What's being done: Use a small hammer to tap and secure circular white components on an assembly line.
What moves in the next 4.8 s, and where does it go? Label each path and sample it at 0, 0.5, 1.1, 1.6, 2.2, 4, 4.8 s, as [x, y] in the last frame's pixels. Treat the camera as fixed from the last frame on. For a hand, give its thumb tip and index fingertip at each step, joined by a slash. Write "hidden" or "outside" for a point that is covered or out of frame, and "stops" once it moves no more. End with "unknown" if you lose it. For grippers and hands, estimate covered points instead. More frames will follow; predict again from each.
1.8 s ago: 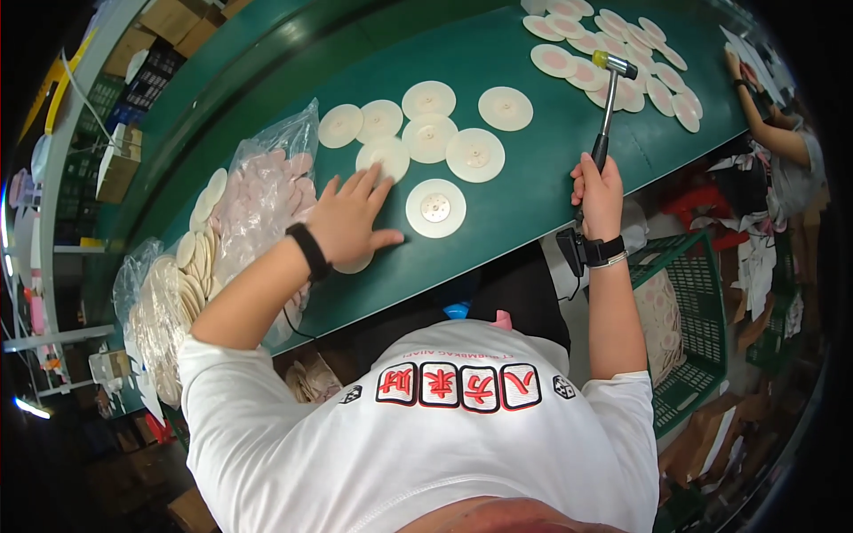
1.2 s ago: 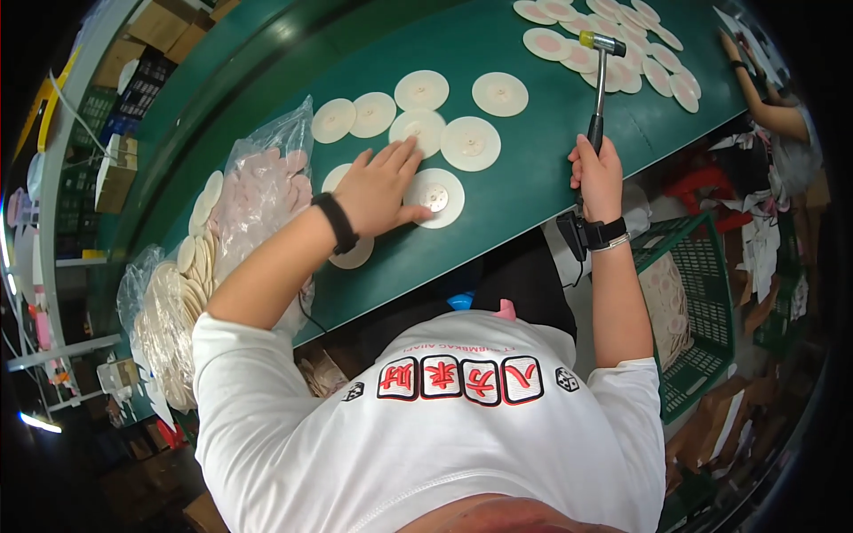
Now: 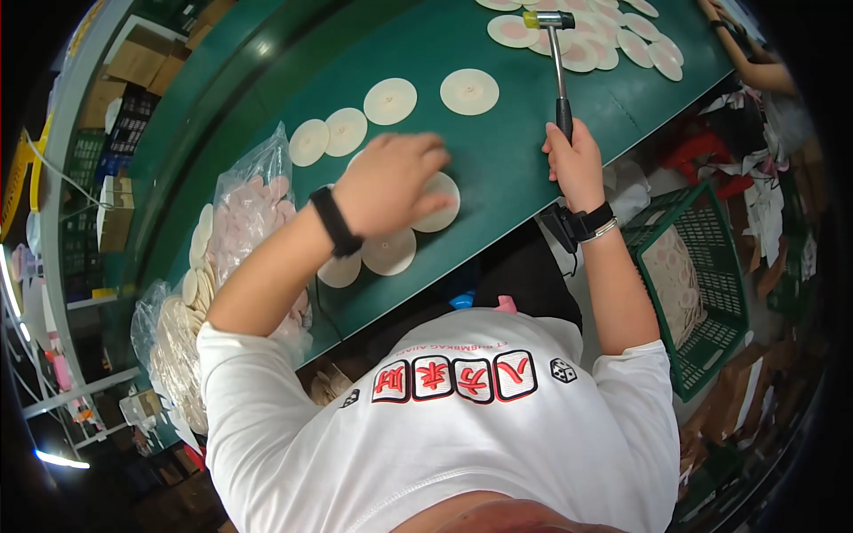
small hammer with yellow and black head: [560, 83] [559, 79] [571, 144] [552, 200] [545, 197] [572, 190] [553, 189]
white disc with metal center: [469, 92] [489, 144] [492, 181] [500, 179] stops
left hand: [447, 209]/[441, 158] [477, 204]/[479, 158] [504, 252]/[487, 207] [509, 244]/[488, 196] [506, 248]/[491, 195] [508, 247]/[486, 186] [504, 238]/[486, 192]
right hand: [547, 123]/[548, 133] [545, 121]/[548, 134] [578, 204]/[573, 195] [579, 257]/[582, 229] [571, 257]/[573, 224] [581, 248]/[584, 215] [571, 239]/[567, 203]

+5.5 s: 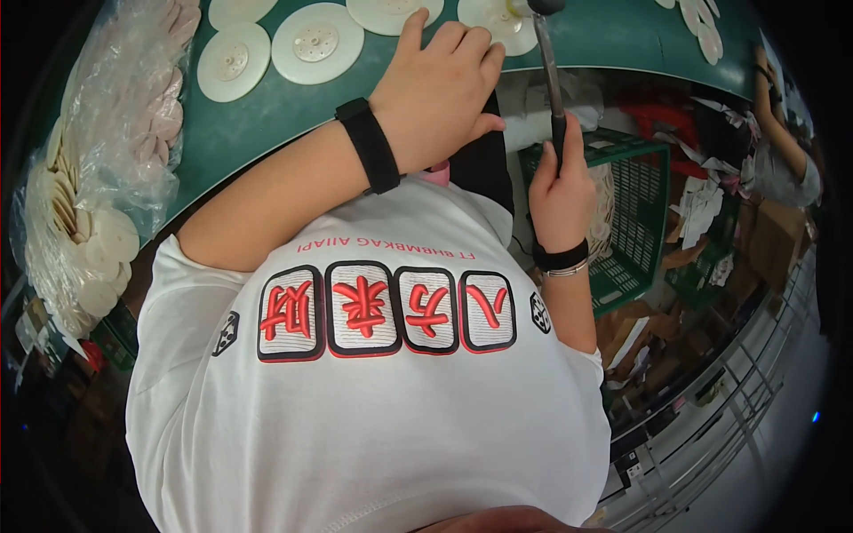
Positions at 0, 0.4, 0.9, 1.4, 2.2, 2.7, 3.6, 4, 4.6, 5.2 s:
small hammer with yellow and black head: [552, 80] [594, 92] [573, 86] [565, 83] [629, 72] [631, 77] [624, 64] [617, 64] [549, 63] [535, 52]
white disc with metal center: [500, 19] [504, 23] [505, 28] [510, 33] [507, 70] [502, 89] [494, 82] [502, 19] stops
left hand: [492, 120]/[498, 56] [482, 78]/[491, 16] [488, 113]/[494, 39] [484, 115]/[499, 47] [481, 29]/[497, 48] [488, 68]/[496, 75] [508, 89]/[512, 69] [478, 42]/[508, 13] [486, 97]/[499, 37] [486, 105]/[496, 38]
right hand: [555, 151]/[572, 114] [561, 151]/[583, 114] [564, 153]/[584, 115] [565, 145]/[585, 112] [549, 105]/[569, 102] [553, 113]/[568, 109] [538, 115]/[554, 109] [568, 123]/[564, 120] [554, 135]/[567, 132] [552, 129]/[563, 134]

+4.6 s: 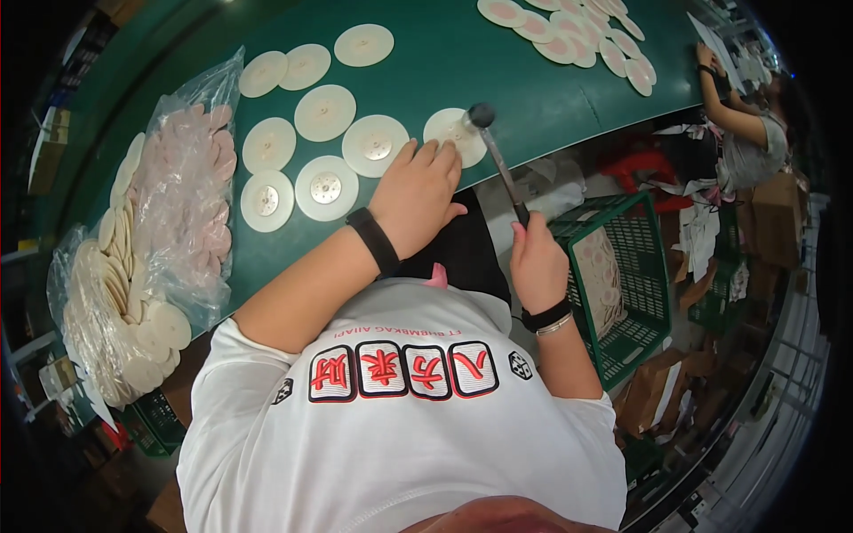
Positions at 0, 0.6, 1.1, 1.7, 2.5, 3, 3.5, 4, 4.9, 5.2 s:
small hammer with yellow and black head: [500, 164] [486, 159] [520, 134] [440, 165] [631, 8] [585, 81] [564, 64] [558, 55] [536, 40] [550, 42]
white disc with metal center: [454, 137] [454, 140] [459, 140] [458, 158] hidden hidden hidden hidden hidden hidden
left hand: [456, 208]/[455, 156] [458, 214]/[453, 158] [455, 226]/[461, 173] [320, 285]/[319, 263] [258, 288]/[255, 272] [266, 271]/[261, 256] [269, 266]/[260, 252] [259, 258]/[251, 245] [243, 246]/[235, 230] [249, 252]/[242, 237]
right hand: [518, 224]/[528, 218] [514, 219]/[525, 220] [509, 200]/[521, 193] [479, 192]/[485, 175] [593, 36]/[602, 44] [560, 102]/[557, 115] [537, 102]/[543, 113] [535, 95]/[537, 102] [516, 76]/[519, 84] [526, 90]/[527, 94]

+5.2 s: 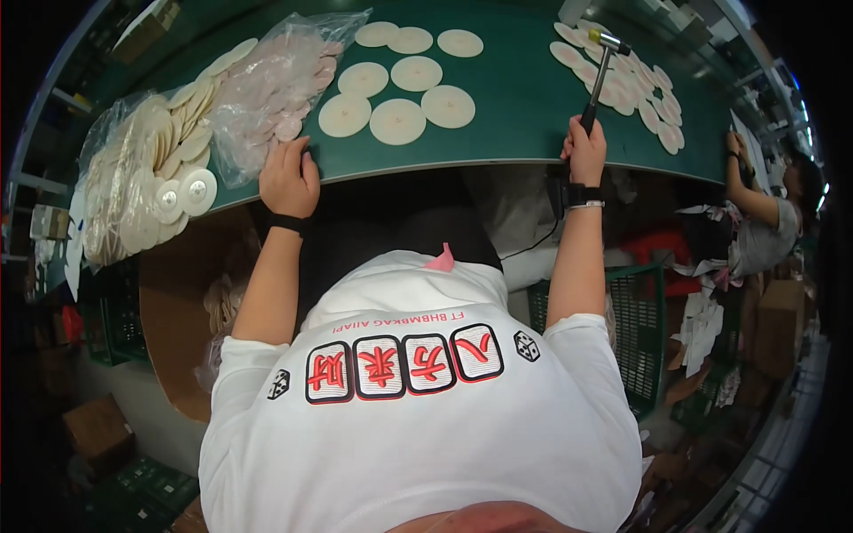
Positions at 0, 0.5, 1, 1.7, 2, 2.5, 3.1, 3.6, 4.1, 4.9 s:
small hammer with yellow and black head: [598, 84] [603, 89] [524, 145] [500, 130] [498, 134] [501, 143] [514, 123] [503, 145] [528, 132] [503, 141]
white disc with metal center: [448, 107] [448, 107] [463, 107] [458, 109] [457, 111] [454, 108] [461, 106] [457, 107] [464, 112] [463, 112]
left hand: [306, 153]/[308, 138] [432, 161]/[428, 136] [467, 167]/[460, 126] [466, 172]/[457, 129] [466, 172]/[457, 130] [462, 169]/[455, 129] [465, 158]/[453, 120] [466, 163]/[455, 125] stops
right hand: [572, 118]/[572, 122] [579, 128]/[578, 128] [546, 196]/[548, 177] [533, 183]/[533, 153] [529, 188]/[529, 157] [525, 193]/[526, 160] [530, 178]/[531, 147] [521, 195]/[523, 165] [534, 185]/[537, 153] [530, 188]/[530, 155]

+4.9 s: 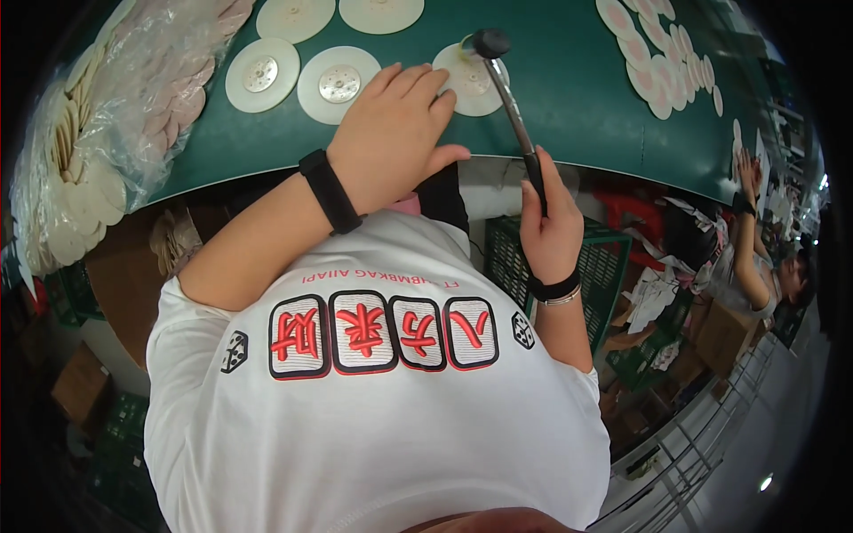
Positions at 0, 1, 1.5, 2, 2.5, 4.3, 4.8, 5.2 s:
small hammer with yellow and black head: [513, 116] [558, 131] [524, 129] [553, 128] [585, 87] [598, 97] [533, 121] [537, 138]
white disc with metal center: [471, 79] [480, 85] [476, 85] [471, 140] [477, 145] hidden hidden hidden
white disc with metal center: [339, 84] [339, 84] [339, 84] [339, 84] [339, 84] [401, 94] [461, 98] [463, 97]
left hand: [462, 151]/[457, 98] [461, 162]/[464, 107] [461, 175]/[474, 117] [445, 176]/[475, 143] [453, 110]/[472, 123] [386, 172]/[392, 115] [435, 167]/[453, 112] [432, 165]/[450, 111]
right hand: [531, 187]/[546, 149] [538, 193]/[555, 158] [534, 198]/[549, 168] [512, 197]/[524, 190] [508, 154]/[524, 156] [580, 150]/[566, 142] [545, 203]/[555, 173] [535, 214]/[547, 181]

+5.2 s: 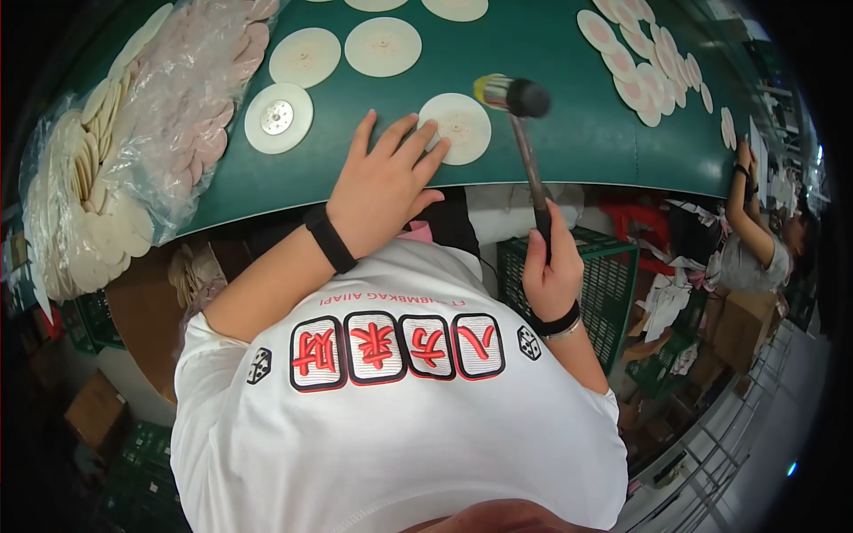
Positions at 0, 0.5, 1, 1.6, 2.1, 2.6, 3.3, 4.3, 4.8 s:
small hammer with yellow and black head: [528, 160] [494, 157] [508, 164] [496, 159] [513, 167] [504, 156] [538, 178] [542, 185] [553, 156]
white disc with metal center: [454, 129] [452, 129] [454, 128] [460, 133] [457, 128] [464, 138] [458, 132] [458, 136] [455, 156]
left hand: [433, 194]/[445, 143] [442, 201]/[450, 149] [434, 195]/[441, 141] [449, 209]/[457, 151] [442, 202]/[448, 147] [452, 208]/[461, 148] [440, 205]/[448, 148] [433, 205]/[445, 153] [437, 181]/[451, 154]
right hand: [532, 232]/[541, 199] [517, 220]/[524, 192] [536, 227]/[548, 196] [516, 222]/[524, 190] [529, 230]/[537, 201] [529, 223]/[536, 192] [536, 240]/[546, 208] [543, 241]/[556, 213] [528, 226]/[535, 213]

